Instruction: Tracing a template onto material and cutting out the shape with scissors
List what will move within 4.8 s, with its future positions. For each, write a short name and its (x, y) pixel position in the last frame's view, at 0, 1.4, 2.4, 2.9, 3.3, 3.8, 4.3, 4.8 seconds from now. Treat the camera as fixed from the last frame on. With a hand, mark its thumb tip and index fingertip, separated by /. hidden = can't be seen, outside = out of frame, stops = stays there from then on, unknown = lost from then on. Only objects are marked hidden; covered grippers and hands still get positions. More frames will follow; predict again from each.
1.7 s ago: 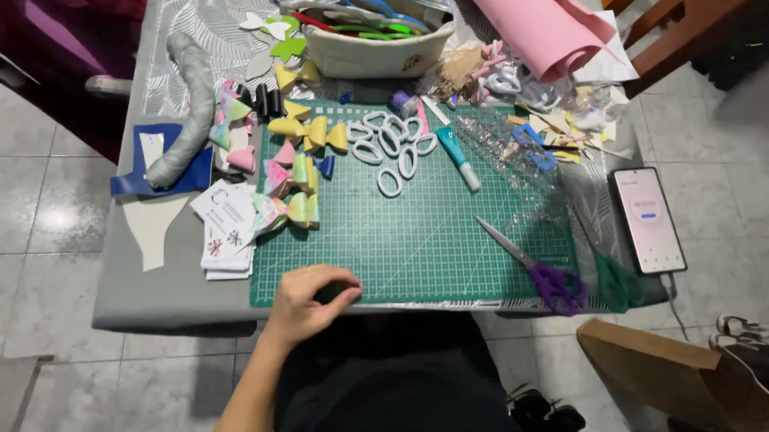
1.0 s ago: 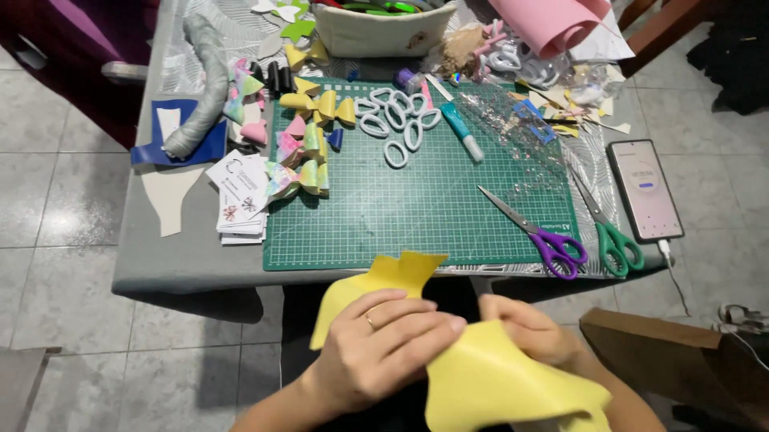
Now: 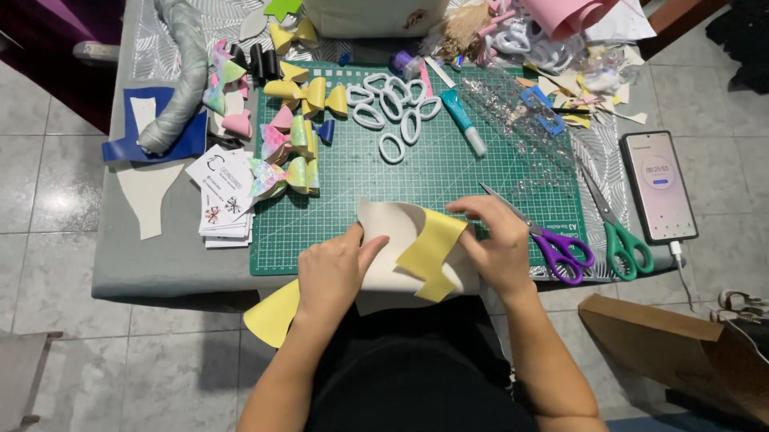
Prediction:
yellow faux leather sheet with cream backing: (387, 266) (362, 279) (353, 262) (355, 258) (347, 259) (342, 259) stops
blue rectangular template: (542, 110) (542, 110) (542, 110) (546, 108) (580, 108) (448, 207) (449, 197) (459, 193)
left hand: (383, 243)/(354, 248) (393, 253)/(400, 232) (416, 280)/(422, 258) (428, 286)/(420, 256) (421, 271)/(404, 260) (420, 285)/(398, 270) stops
right hand: (450, 222)/(451, 197) (460, 208)/(470, 178) (481, 214)/(469, 202) (545, 132)/(566, 120) (581, 132)/(604, 118) (468, 220)/(466, 194) (468, 214)/(473, 186) (483, 202)/(487, 176)

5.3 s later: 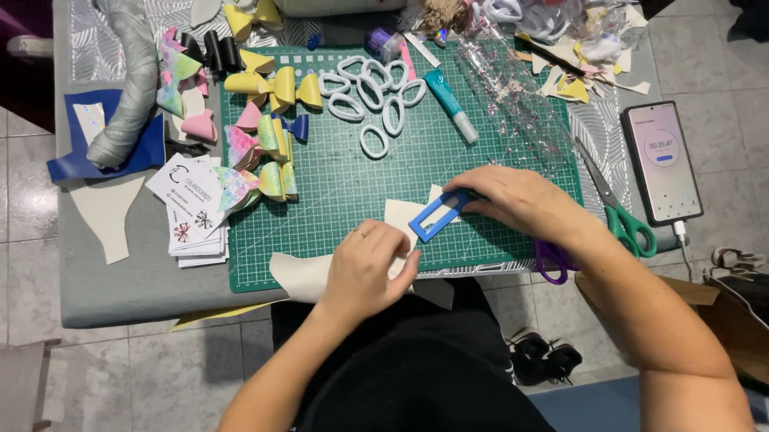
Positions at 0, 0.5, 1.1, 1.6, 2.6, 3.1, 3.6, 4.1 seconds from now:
yellow faux leather sheet with cream backing: (322, 277) (326, 282) (329, 282) (324, 283) (331, 289) (345, 290) (345, 286) (388, 297)
blue rectangular template: (439, 214) (436, 209) (440, 208) (438, 207) (382, 217) (372, 220) (371, 224) (392, 184)
left hand: (414, 252)/(401, 256) (426, 237)/(417, 208) (424, 231)/(415, 211) (426, 242)/(411, 215) (417, 283)/(404, 263) (353, 323)/(344, 331) (345, 302)/(285, 292) (373, 309)/(351, 311)
right hand: (464, 208)/(451, 185) (462, 211)/(448, 184) (464, 211)/(451, 182) (462, 208)/(447, 183) (420, 217)/(401, 183) (408, 227)/(391, 203) (409, 227)/(387, 205) (425, 193)/(409, 164)

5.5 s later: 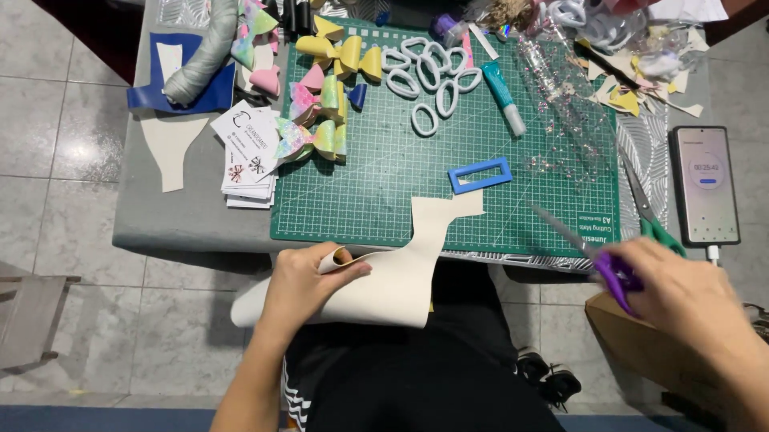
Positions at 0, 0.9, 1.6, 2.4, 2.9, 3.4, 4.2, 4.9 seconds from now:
yellow faux leather sheet with cream backing: (367, 292) (367, 291) (348, 322) (298, 313) (126, 279) outside outside outside
blue rectangular template: (479, 175) (479, 175) (479, 175) (479, 175) (479, 175) (490, 164) (503, 151) (532, 98)
purple-handled scissors: (601, 260) (491, 280) (571, 256) (594, 213) stops
left hand: (367, 268)/(342, 273) (373, 264)/(351, 266) (346, 309)/(320, 307) (259, 312)/(266, 322) (0, 218)/(28, 246) outside unknown
right hand: (596, 291)/(607, 250) (489, 321)/(521, 292) (556, 308)/(582, 282) (345, 339)/(332, 312) (169, 375)/(141, 350) outside (514, 174)/(499, 144) (511, 149)/(510, 108)

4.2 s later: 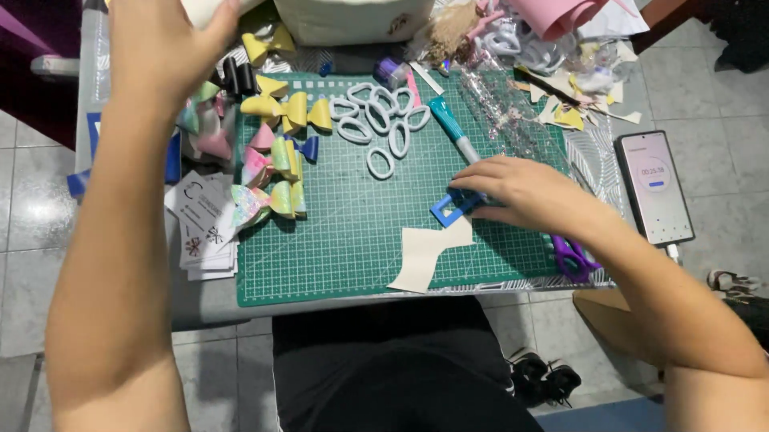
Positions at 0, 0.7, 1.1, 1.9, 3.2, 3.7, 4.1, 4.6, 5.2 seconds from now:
yellow faux leather sheet with cream backing: (63, 58) (183, 50) stops
small cream faux leather piece: (424, 250) (422, 245) (416, 245) (418, 232) stops
blue rectangular template: (457, 205) (468, 175) (457, 216) (446, 254) stops
right hand: (474, 213)/(456, 185) (465, 198)/(456, 161) (466, 232)/(468, 202) (460, 260)/(457, 233) (462, 268)/(475, 238) (462, 267)/(476, 237) (463, 266)/(480, 238) (463, 265)/(482, 237) (466, 263)/(487, 236)

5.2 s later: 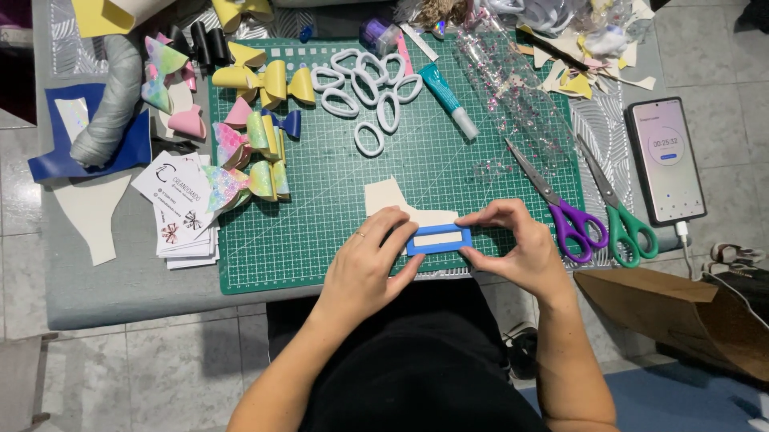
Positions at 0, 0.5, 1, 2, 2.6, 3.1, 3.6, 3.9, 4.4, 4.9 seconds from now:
black pencil: (549, 47) (549, 47) (549, 47) (554, 48) (616, 98) (464, 237) (493, 242) (494, 243) (457, 231) (499, 223)
left hand: (422, 253)/(418, 226) (422, 253)/(417, 226) (440, 250)/(429, 223) (445, 247)/(437, 231) (443, 246)/(434, 228) stops
right hand: (461, 247)/(484, 218) (460, 248)/(484, 219) (462, 248)/(483, 227) (565, 58)/(576, 60) (577, 98)/(591, 87) (440, 234)/(464, 228) (461, 232)/(478, 235) (469, 234)/(483, 237) (439, 232)/(453, 231) (472, 226)/(485, 224)

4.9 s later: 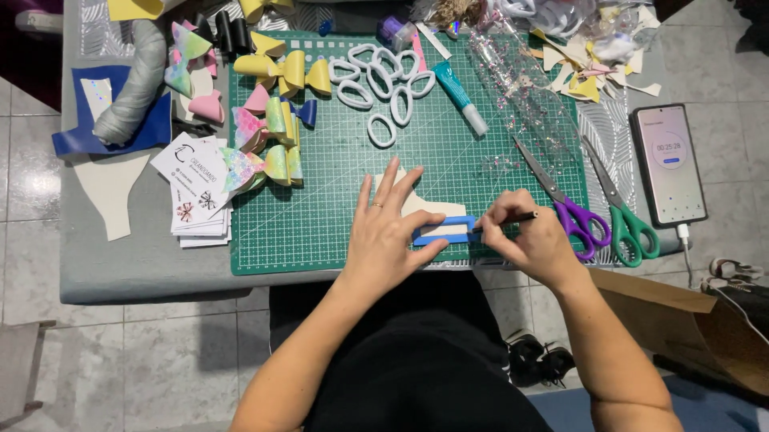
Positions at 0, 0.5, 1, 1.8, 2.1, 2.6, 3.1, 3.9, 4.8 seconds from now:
blue rectangular template: (443, 229) (443, 227) (432, 230) stops
black pencil: (507, 221) (491, 197) (491, 197) (491, 197) (491, 197) (491, 197) (511, 216) (456, 229) (452, 231)
left hand: (446, 243)/(440, 220) (444, 249)/(437, 213) (428, 248)/(423, 212) (423, 241)/(420, 215) stops
right hand: (481, 222)/(494, 221) (466, 237)/(467, 213) (453, 238)/(452, 215) (450, 235)/(449, 215) (449, 234)/(448, 214) (451, 234)/(449, 212) (488, 231)/(483, 218) (433, 230)/(453, 227) (428, 230)/(446, 230)

